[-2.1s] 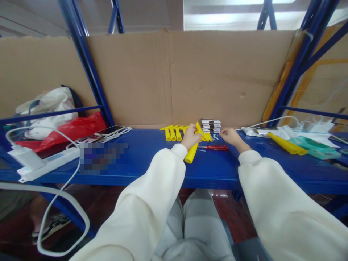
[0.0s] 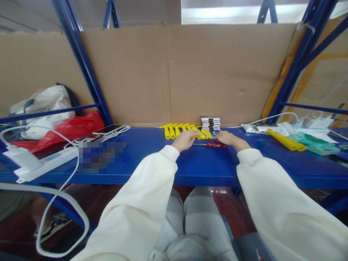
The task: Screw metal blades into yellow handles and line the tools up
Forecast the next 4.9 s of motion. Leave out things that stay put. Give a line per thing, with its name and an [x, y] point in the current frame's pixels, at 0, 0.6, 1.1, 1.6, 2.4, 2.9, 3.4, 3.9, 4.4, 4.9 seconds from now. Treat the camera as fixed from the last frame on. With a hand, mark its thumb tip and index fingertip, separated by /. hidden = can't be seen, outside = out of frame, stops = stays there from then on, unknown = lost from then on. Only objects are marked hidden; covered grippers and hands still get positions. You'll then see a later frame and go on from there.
thin metal blade: hidden [206, 135] [210, 132] [225, 133] hidden hidden [227, 135] hidden hidden hidden
yellow plastic clamp plate: hidden hidden hidden hidden hidden [206, 134] [206, 138] [207, 135] [215, 122] [206, 131]
right hand: [213, 136]/[213, 139] [209, 133]/[207, 138] [210, 132]/[211, 134] [226, 134]/[230, 135] unknown

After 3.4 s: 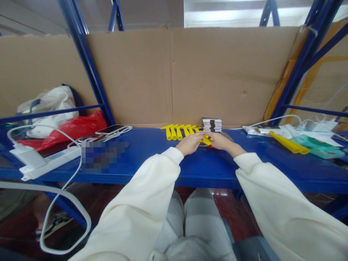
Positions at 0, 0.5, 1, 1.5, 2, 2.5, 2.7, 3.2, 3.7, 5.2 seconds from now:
yellow scraper handle: [204, 139] [204, 138] [203, 138] [201, 136] [201, 136] [198, 134] [202, 131] [202, 127] [160, 120] [162, 131]
yellow plastic clamp plate: [207, 139] [209, 137] [216, 124] [207, 133] [208, 135] hidden hidden hidden hidden hidden
left hand: [198, 143]/[204, 142] [198, 141]/[207, 140] [198, 143]/[206, 140] [198, 140]/[204, 138] [198, 140]/[204, 138] [196, 140]/[199, 129] [196, 138]/[197, 130] [192, 133]/[192, 127] [160, 125]/[157, 123] [170, 139]/[169, 134]
right hand: [206, 141]/[197, 133] [207, 138]/[198, 133] [213, 127]/[211, 129] [208, 133]/[207, 134] [209, 133]/[208, 136] [201, 132]/[203, 133] [210, 121]/[215, 124] [216, 115]/[217, 122] [212, 122]/[213, 126] [210, 125]/[210, 129]

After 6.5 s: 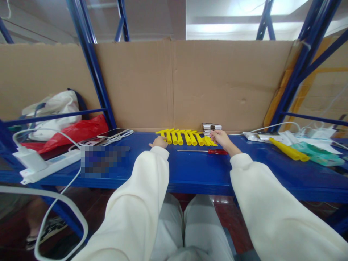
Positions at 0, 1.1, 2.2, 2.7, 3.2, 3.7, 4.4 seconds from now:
yellow scraper handle: [286, 149] [286, 149] [281, 147] [280, 146] [275, 145] [270, 130] [197, 126]
black and white card sleeve: hidden hidden [266, 137] [268, 136] [267, 136] [265, 122] [185, 119]

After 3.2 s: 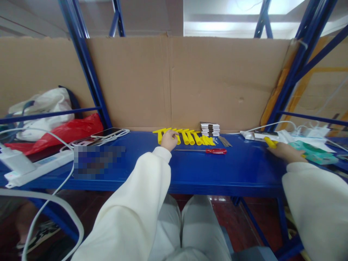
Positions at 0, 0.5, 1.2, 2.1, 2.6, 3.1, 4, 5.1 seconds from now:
yellow scraper handle: [272, 144] [268, 130] [195, 125] [193, 134] [182, 130] [185, 138] [168, 134] [172, 134]
black and white card sleeve: [265, 136] [262, 121] [183, 118] [184, 130] [188, 132] [185, 134] [191, 139] [212, 122]
left hand: [173, 136]/[179, 135] [173, 136]/[179, 134] [177, 128]/[173, 121] [188, 134]/[187, 131] [186, 129]/[189, 129] [179, 128]/[184, 129] [171, 127]/[171, 127] [173, 128]/[173, 128]
right hand: [266, 146]/[271, 145] [264, 133]/[268, 130] [196, 129]/[194, 124] [195, 137]/[192, 131] [190, 136]/[193, 123] [190, 133]/[192, 137] [194, 129]/[199, 134] [218, 120]/[221, 119]

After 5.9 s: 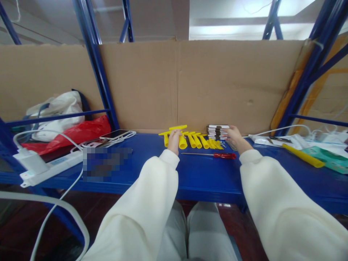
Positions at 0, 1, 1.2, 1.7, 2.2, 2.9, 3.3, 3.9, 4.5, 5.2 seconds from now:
yellow scraper handle: [181, 139] [181, 143] [181, 144] [182, 152] [183, 152] [183, 153] [182, 152] [183, 155] stops
red-handled screwdriver: [220, 156] [220, 156] [224, 157] [224, 157] [224, 157] [222, 153] [220, 154] [224, 149] [228, 140] [227, 141]
left hand: [181, 133]/[180, 130] [186, 133]/[182, 125] [187, 134]/[184, 129] [191, 143]/[189, 140] [195, 145]/[193, 147] [193, 144]/[191, 135] [190, 141]/[186, 131] [190, 145]/[187, 132] [192, 147]/[189, 135] [194, 146]/[188, 135]

